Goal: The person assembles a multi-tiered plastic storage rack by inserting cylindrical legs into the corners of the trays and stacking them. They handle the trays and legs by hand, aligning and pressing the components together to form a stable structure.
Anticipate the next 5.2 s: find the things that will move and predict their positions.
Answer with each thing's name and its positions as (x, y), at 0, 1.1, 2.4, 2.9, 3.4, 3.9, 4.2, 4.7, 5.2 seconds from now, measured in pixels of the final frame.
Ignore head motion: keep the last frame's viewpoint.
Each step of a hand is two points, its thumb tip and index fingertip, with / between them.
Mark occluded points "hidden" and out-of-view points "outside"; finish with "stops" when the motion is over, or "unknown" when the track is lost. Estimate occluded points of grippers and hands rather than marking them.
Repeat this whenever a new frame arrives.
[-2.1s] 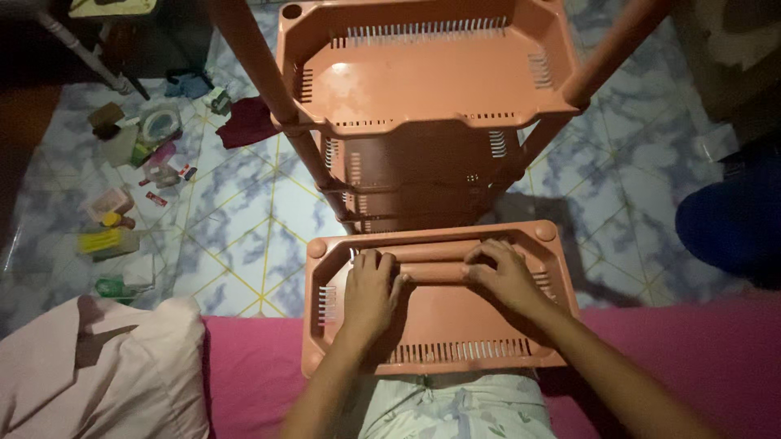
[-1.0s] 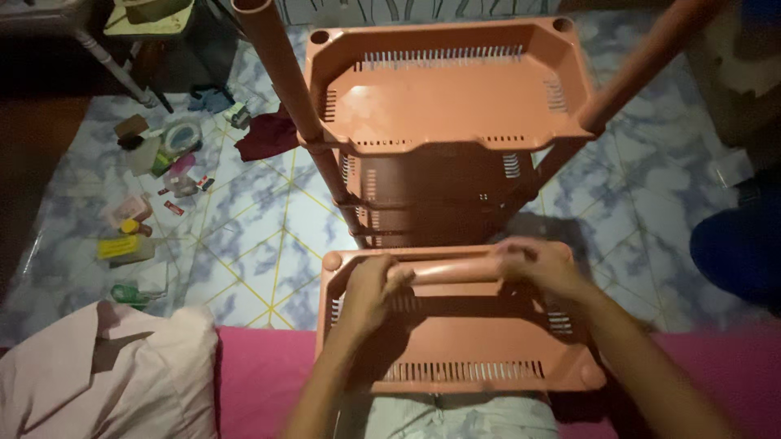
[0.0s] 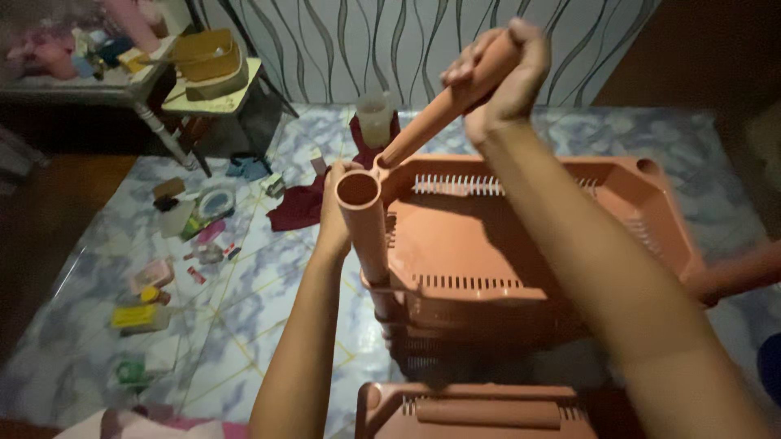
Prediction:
salmon plastic tube leg: (449, 102) (395, 95) (381, 110) (379, 104) (376, 116) (373, 105) (375, 108) (371, 95) (376, 99)
salmon tiered plastic rack: (512, 283) (500, 286) (507, 286) (504, 286) (516, 299) (506, 287) (501, 289) (507, 287) (502, 274)
left hand: (375, 179)/(359, 174) (371, 170)/(369, 179) (374, 170)/(375, 180) (371, 171)/(376, 181) (374, 170)/(369, 173) (368, 169)/(370, 179) (366, 169)/(371, 180) (370, 158)/(375, 174) (372, 162)/(378, 176)
right hand: (515, 24)/(487, 56) outside/(385, 55) (378, 30)/(362, 79) (380, 31)/(362, 71) (374, 23)/(359, 73) (377, 35)/(366, 74) (374, 38)/(366, 84) (395, 34)/(369, 70) (380, 30)/(358, 66)

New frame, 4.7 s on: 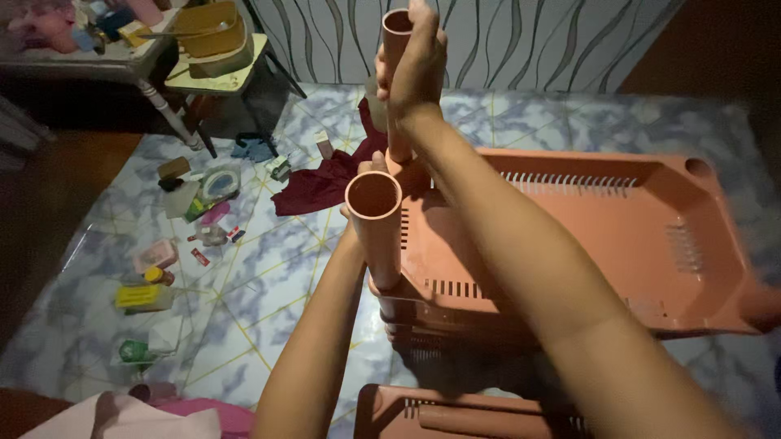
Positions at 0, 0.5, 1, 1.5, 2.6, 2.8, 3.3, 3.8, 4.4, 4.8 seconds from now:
salmon plastic tube leg: (395, 83) (402, 89) (397, 100) (397, 105) (406, 90) stops
salmon plastic tube leg: (491, 422) (491, 422) (491, 422) (491, 422) (491, 422) (491, 422) (519, 438) (522, 421) (719, 418) outside
salmon tiered plastic rack: (531, 295) (526, 282) (517, 294) (522, 292) (555, 316) stops
left hand: (388, 151)/(393, 169) (390, 157)/(396, 171) (405, 157)/(410, 171) (402, 162)/(410, 178) (392, 409)/(429, 399) outside outside outside/(490, 431) outside/(660, 425) outside
right hand: (427, 8)/(393, 51) (409, 3)/(380, 47) (407, 7)/(385, 52) (401, 12)/(382, 55) (656, 357)/(578, 360) (655, 424)/(594, 429) outside outside/(566, 429) outside unknown

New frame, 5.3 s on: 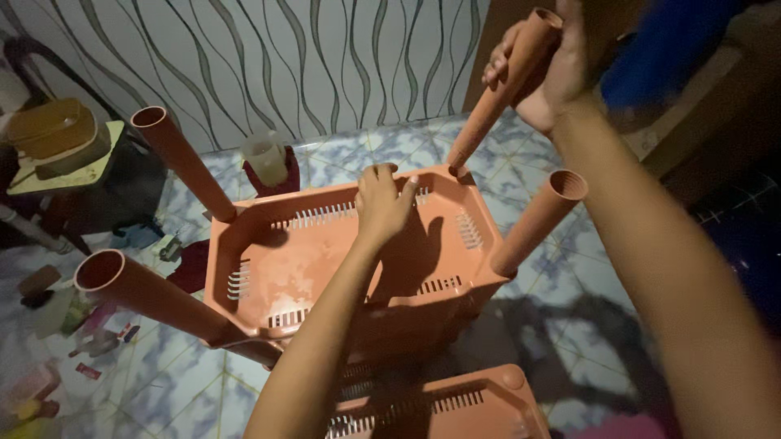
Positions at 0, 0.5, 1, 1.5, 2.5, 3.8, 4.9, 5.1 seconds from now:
salmon plastic tube leg: (503, 93) (471, 114) (471, 119) (474, 114) (479, 134) hidden hidden hidden
salmon slotted tray with capped corners: (433, 412) (433, 412) (433, 412) (433, 412) (433, 412) outside (372, 307) (375, 268)
salmon tiered plastic rack: (360, 293) (357, 291) (356, 292) (361, 285) (381, 400) stops
left hand: (415, 178)/(392, 165) (415, 185)/(394, 179) (411, 181)/(396, 176) (412, 181)/(398, 179) (362, 258)/(358, 241) outside outside (53, 318)/(43, 290)
right hand: outside/(512, 49) (518, 35)/(472, 87) (495, 56)/(469, 102) (504, 53)/(473, 99) (630, 164)/(587, 162) outside (621, 298)/(636, 276) (602, 266)/(615, 248)

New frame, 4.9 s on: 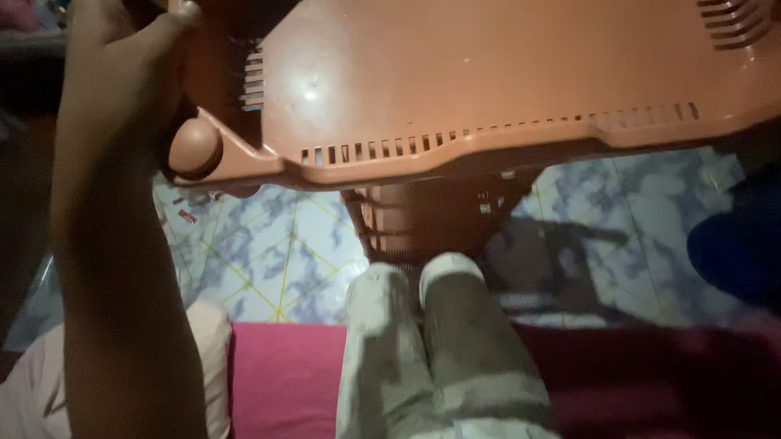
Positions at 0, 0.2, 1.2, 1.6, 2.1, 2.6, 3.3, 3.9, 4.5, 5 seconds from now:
salmon slotted tray with capped corners: (488, 55) (498, 46) (448, 103) (441, 101) (460, 116) (453, 132) (451, 145) (454, 151) (465, 149) (449, 151)
left hand: (197, 9)/outside outside outside (276, 6)/outside (292, 31)/(276, 13) (284, 45)/(289, 35) (284, 47)/(291, 36) (290, 59)/(293, 47) (294, 65)/(297, 54) (295, 57)/(297, 49)
right hand: (709, 129)/(734, 114) (702, 99)/(724, 86) (642, 32)/(657, 26) (627, 39)/(639, 35) (666, 43)/(650, 57) (645, 71)/(631, 78) (631, 85)/(623, 94) (638, 83)/(632, 89) (642, 84)/(638, 92) (641, 79)/(639, 85)

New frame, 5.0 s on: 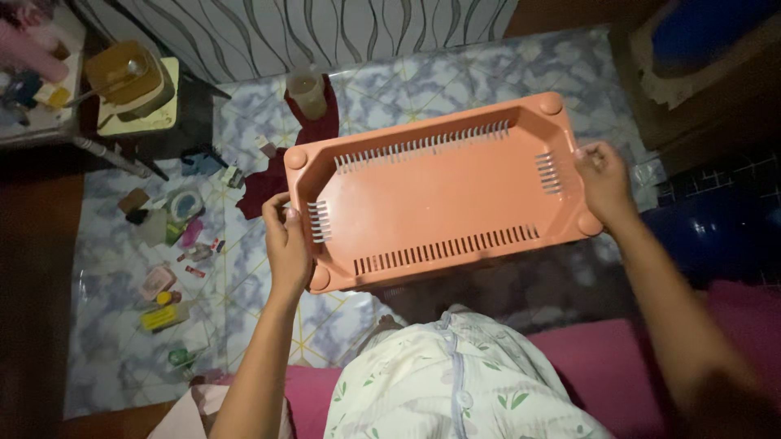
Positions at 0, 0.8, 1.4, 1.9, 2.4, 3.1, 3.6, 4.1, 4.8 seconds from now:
salmon tiered plastic rack: (433, 276) (433, 276) (433, 276) hidden hidden hidden hidden hidden (426, 254)
left hand: (291, 208)/(291, 197) (293, 207)/(292, 194) (282, 176)/(280, 171) (299, 141)/(298, 160) (299, 146)/(287, 160) (307, 204)/(310, 218) (287, 148)/(299, 170) (302, 144)/(312, 171) (315, 195)/(288, 191)
right hand: (577, 155)/(578, 158) (568, 161)/(571, 164) (571, 127)/(562, 143) (548, 107)/(552, 110) (536, 97)/(539, 104) (563, 182)/(562, 185) (563, 98)/(543, 117) (542, 117)/(542, 132) (549, 167)/(563, 163)

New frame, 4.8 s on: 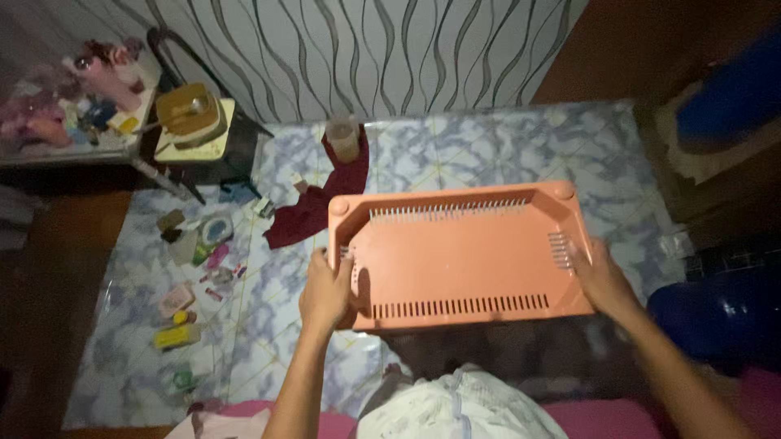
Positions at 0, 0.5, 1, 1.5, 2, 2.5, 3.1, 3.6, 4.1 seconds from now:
salmon slotted tray with capped corners: (458, 259) (449, 245) (445, 256) (446, 265) (462, 282) stops
salmon tiered plastic rack: (451, 327) (442, 310) (440, 327) (452, 364) outside stops
left hand: (349, 254)/(323, 247) (354, 250)/(323, 249) (344, 249)/(327, 253) (338, 253)/(316, 249) (451, 271)/(450, 228) (396, 228)/(426, 222) (384, 251)/(408, 300) (379, 254)/(405, 300) (375, 254)/(401, 301)
right hand: (570, 245)/(584, 240) (559, 243)/(572, 234) (559, 241)/(569, 239) (563, 244)/(572, 240) (469, 240)/(437, 224) (482, 275)/(441, 284) (532, 238)/(512, 288) (523, 234)/(510, 285) (522, 236)/(510, 288)

